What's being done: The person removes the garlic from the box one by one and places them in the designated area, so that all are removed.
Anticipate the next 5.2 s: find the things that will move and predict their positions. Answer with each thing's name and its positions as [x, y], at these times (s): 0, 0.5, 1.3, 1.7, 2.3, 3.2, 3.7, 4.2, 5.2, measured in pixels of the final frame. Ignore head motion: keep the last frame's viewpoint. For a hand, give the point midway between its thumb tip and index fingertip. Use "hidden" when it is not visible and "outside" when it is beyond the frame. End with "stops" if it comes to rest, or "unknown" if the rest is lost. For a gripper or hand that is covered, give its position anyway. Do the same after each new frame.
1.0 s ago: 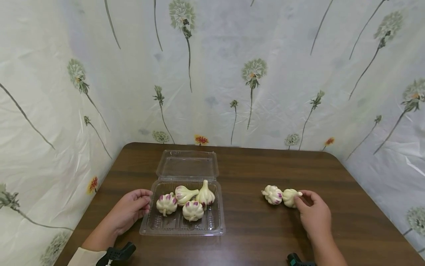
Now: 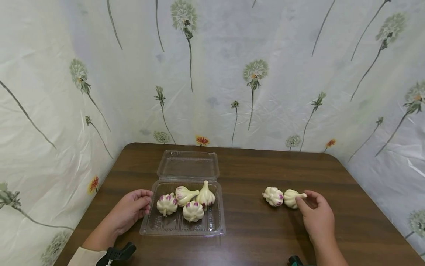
right hand: [305, 191] [309, 190] [292, 192] [274, 199] [255, 207] [235, 207] [225, 208] [219, 206] [207, 207]

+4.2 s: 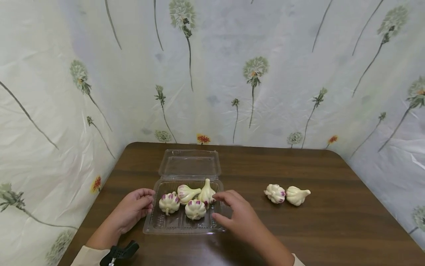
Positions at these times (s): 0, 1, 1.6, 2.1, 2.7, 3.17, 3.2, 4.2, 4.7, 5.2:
right hand: [221, 204] [208, 205] [202, 208] [202, 208] [202, 208] [202, 211] [202, 211] [204, 210] stops

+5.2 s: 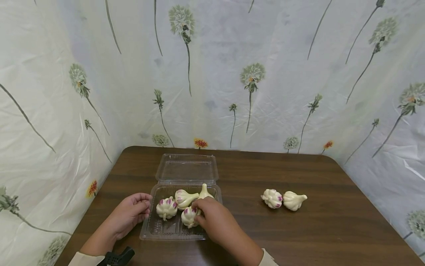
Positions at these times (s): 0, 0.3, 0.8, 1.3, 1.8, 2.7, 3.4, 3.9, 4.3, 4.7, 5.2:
white garlic bulb with purple streaks: [191, 216] [190, 216] [190, 215] [192, 212] [180, 222] [180, 222] [180, 223] [181, 223] [182, 219] [183, 214] [190, 209]
right hand: [202, 211] [202, 210] [203, 211] [206, 208] [203, 211] [189, 215] [187, 219] [188, 219] [189, 217] [191, 211] [198, 206]

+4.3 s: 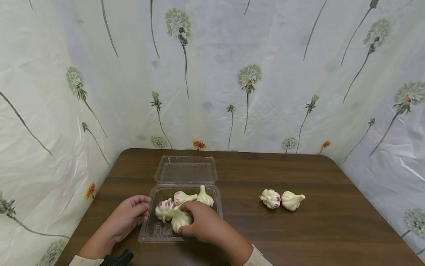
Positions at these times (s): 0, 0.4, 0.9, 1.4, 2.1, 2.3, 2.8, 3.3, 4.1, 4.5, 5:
white garlic bulb with purple streaks: [181, 221] [182, 216] [189, 210] [202, 202] [218, 198] [223, 196] [238, 193] [249, 192] [271, 194] [284, 194] [300, 195]
right hand: [188, 218] [189, 212] [197, 207] [209, 198] [225, 195] [230, 194] [245, 191] [255, 190] [276, 191] [288, 191] [304, 191]

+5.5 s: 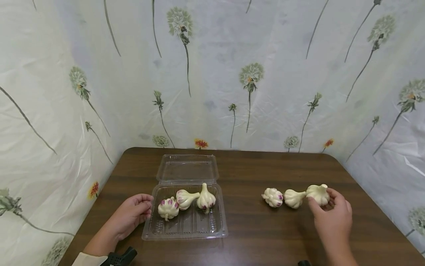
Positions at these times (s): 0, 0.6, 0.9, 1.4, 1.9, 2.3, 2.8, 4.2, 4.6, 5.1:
white garlic bulb with purple streaks: [317, 195] [326, 201] [322, 200] [316, 200] [313, 201] [312, 203] stops
right hand: [322, 190] [331, 194] [327, 193] [320, 193] [316, 195] [317, 194] [320, 191] [239, 199] [225, 195] [216, 192]

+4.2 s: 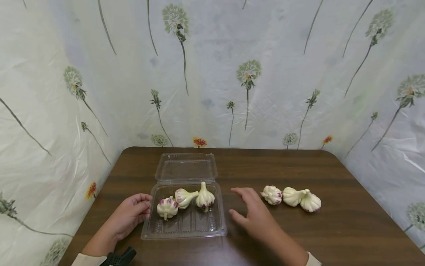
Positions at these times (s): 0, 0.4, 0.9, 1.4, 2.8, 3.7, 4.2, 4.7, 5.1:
right hand: [238, 197] [224, 194] [215, 190] [210, 189] [207, 196] [207, 194] [207, 193] [211, 193] [217, 191]

